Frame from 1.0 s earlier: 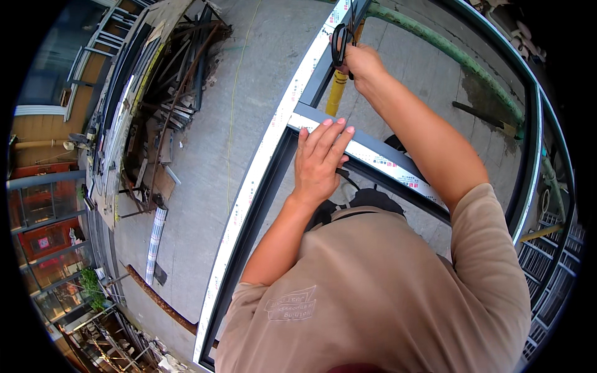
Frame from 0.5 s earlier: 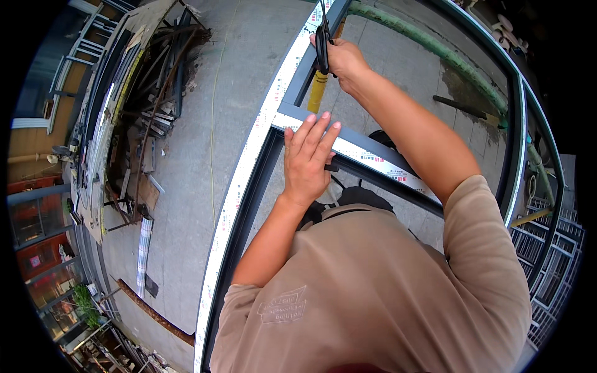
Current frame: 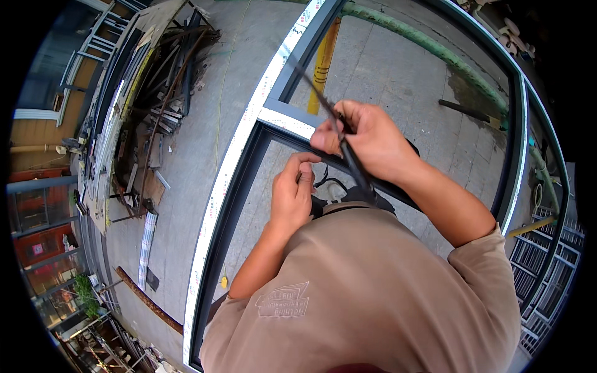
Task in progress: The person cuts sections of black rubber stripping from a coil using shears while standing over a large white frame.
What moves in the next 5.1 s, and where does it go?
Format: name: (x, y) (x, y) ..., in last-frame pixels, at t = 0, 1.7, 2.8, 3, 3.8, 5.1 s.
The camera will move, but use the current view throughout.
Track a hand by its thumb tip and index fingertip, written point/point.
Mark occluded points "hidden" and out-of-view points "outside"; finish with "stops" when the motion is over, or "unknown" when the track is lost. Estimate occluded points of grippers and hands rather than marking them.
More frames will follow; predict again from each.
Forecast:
black metal shears: (336, 126) (352, 115) (353, 120) (354, 122) (367, 118) (340, 108)
black rubber strip: (299, 175) (285, 158) (306, 194) (268, 244) (274, 240) (274, 173)
left hand: (309, 167)/(315, 162) (292, 174)/(289, 170) (303, 180)/(299, 181) (297, 229)/(285, 226) (275, 311)/(274, 317) (280, 178)/(282, 176)
right hand: (316, 136)/(335, 137) (336, 129)/(351, 128) (340, 128)/(349, 127) (338, 129)/(348, 128) (340, 125)/(350, 120) (336, 123)/(343, 122)

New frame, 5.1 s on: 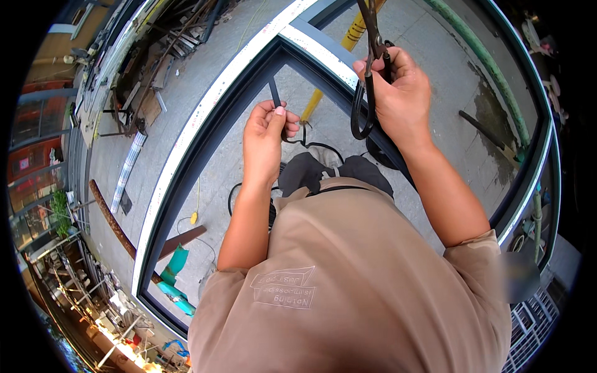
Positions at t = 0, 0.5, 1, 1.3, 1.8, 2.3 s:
black metal shears: (373, 51) (412, 99) (335, 147) (341, 143) (379, 194) (397, 200)
black rubber strip: (277, 101) (310, 106) (305, 91) (321, 122) (352, 164) (368, 166)
left hand: (282, 108)/(285, 107) (304, 88)/(307, 92) (310, 104)/(312, 107) (322, 110)/(328, 110) (353, 140)/(355, 143) (364, 129)/(366, 130)
right hand: (364, 65)/(372, 67) (372, 94)/(390, 99) (323, 154)/(340, 145) (343, 155)/(344, 153) (375, 213)/(364, 194) (373, 210)/(384, 200)

